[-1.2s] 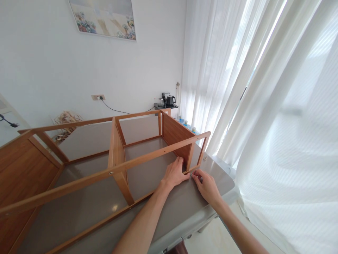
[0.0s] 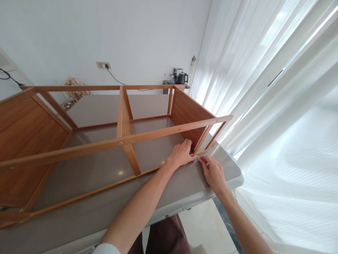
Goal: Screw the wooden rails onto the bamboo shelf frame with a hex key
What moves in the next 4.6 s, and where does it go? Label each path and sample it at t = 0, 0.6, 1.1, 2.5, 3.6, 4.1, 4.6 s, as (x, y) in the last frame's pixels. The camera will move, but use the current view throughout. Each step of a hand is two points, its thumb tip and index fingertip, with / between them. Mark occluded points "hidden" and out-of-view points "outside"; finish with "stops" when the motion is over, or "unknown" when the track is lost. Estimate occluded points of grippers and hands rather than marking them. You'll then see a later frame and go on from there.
small metal hex key: hidden hidden (210, 165) (210, 163) (204, 159) (206, 158) (208, 154)
small metal screw: (198, 158) (198, 157) (198, 158) (198, 158) (198, 157) (203, 154) (205, 152)
left hand: (197, 156)/(192, 147) (197, 156)/(192, 147) (195, 157)/(193, 147) (196, 156)/(192, 147) (197, 155)/(194, 148) (202, 154)/(197, 146) (204, 151)/(200, 144)
right hand: (202, 160)/(200, 162) (202, 162)/(198, 161) (201, 159)/(201, 162) (201, 159)/(201, 161) (203, 159)/(204, 154) (207, 158)/(204, 158) (210, 156)/(208, 154)

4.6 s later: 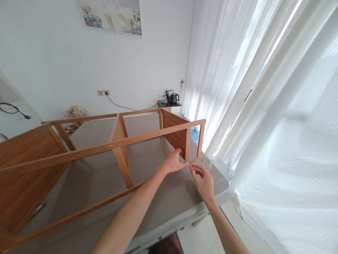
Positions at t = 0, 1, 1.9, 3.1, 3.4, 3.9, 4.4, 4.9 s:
small metal hex key: (192, 167) (191, 167) (192, 165) (192, 162) (192, 162) (191, 165) (193, 160) (191, 165)
left hand: (188, 164)/(185, 157) (189, 161)/(184, 157) (189, 159)/(185, 156) stops
right hand: (192, 168)/(193, 166) (192, 167)/(192, 168) (194, 164)/(197, 158) (193, 163)/(192, 163) (194, 165)/(194, 162) (191, 166)/(191, 163) (193, 163)/(193, 161) (193, 166)/(191, 167)

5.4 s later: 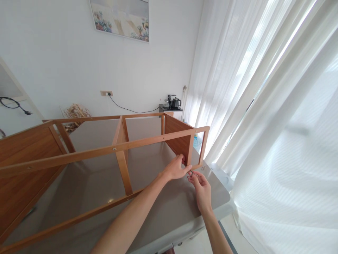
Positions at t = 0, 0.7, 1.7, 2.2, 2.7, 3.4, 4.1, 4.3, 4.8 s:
bamboo shelf frame: (121, 150) (120, 152) (120, 151) (120, 152) (120, 153) (120, 153) (122, 159) (123, 160) (126, 160)
left hand: (191, 166)/(187, 164) (192, 167)/(187, 164) (192, 161)/(187, 164) (192, 162)/(186, 165) (192, 163)/(186, 166) (192, 163)/(186, 166) (191, 167)/(185, 167) (191, 167)/(184, 167) (167, 215)/(170, 204)
right hand: (194, 174)/(193, 172) (193, 176)/(191, 174) (195, 176)/(193, 172) (194, 177)/(193, 175) (195, 177)/(192, 175) (197, 178)/(192, 176) (213, 168)/(207, 167) (209, 168)/(205, 164) (205, 168)/(204, 168)

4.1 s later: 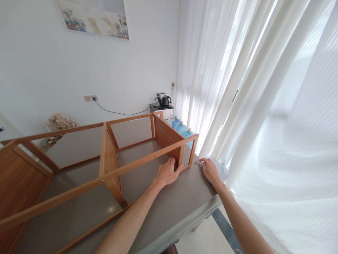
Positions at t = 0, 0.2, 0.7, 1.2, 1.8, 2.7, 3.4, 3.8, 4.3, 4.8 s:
bamboo shelf frame: (109, 168) (110, 169) (111, 169) (111, 169) (111, 169) (113, 168) (116, 166) stops
small metal screw: hidden (199, 163) hidden hidden hidden (126, 213) stops
left hand: (182, 165)/(177, 165) (182, 165)/(176, 166) (160, 218)/(163, 206) (96, 248)/(99, 237) (117, 219)/(116, 211) (115, 220)/(120, 215) (123, 224)/(119, 211) (125, 218)/(120, 215) (119, 217)/(119, 214) (116, 219)/(117, 196)
right hand: (205, 162)/(200, 162) (201, 163)/(198, 160) (198, 164)/(197, 164) (196, 165)/(196, 165) (151, 211)/(149, 213) (121, 221)/(121, 223) (135, 223)/(130, 221) (137, 215)/(138, 215) (131, 218)/(127, 219) (129, 218)/(126, 220)

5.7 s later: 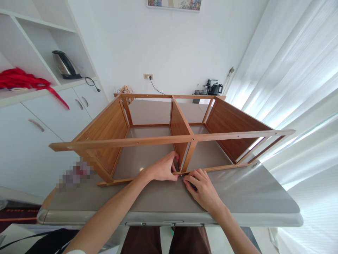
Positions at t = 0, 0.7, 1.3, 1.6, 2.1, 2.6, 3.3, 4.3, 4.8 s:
bamboo shelf frame: (181, 135) (182, 133) (183, 134) (183, 134) (184, 133) (183, 133) (183, 128) stops
small metal hex key: hidden hidden hidden hidden hidden (185, 177) (178, 173) (187, 174) (181, 174)
small metal screw: (182, 177) (184, 177) (183, 177) (184, 178) (185, 176) (184, 174) (182, 169) stops
left hand: (177, 178)/(180, 163) (178, 177)/(180, 162) (178, 177)/(181, 161) (179, 177)/(180, 162) (180, 176)/(181, 161) (180, 174)/(182, 160) (181, 169)/(182, 156) stops
right hand: (187, 181)/(183, 181) (189, 181)/(185, 180) (189, 183)/(184, 182) (189, 183)/(185, 182) (189, 182)/(185, 181) (188, 180)/(185, 178) (185, 176)/(182, 171) (189, 176)/(186, 173) (183, 177)/(180, 173)

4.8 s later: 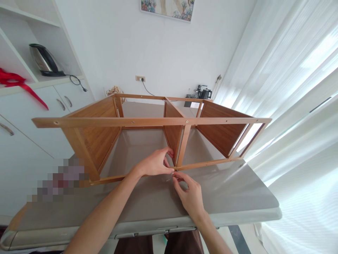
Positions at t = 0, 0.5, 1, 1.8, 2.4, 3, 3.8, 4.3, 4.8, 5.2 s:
right hand: (176, 179)/(173, 175) (179, 175)/(175, 173) (181, 177)/(180, 175) (175, 180)/(175, 175) (179, 175)/(183, 171) (178, 175)/(175, 182) (178, 173)/(175, 177) (178, 172)/(174, 179) (180, 171)/(174, 177) (179, 173)/(175, 175)

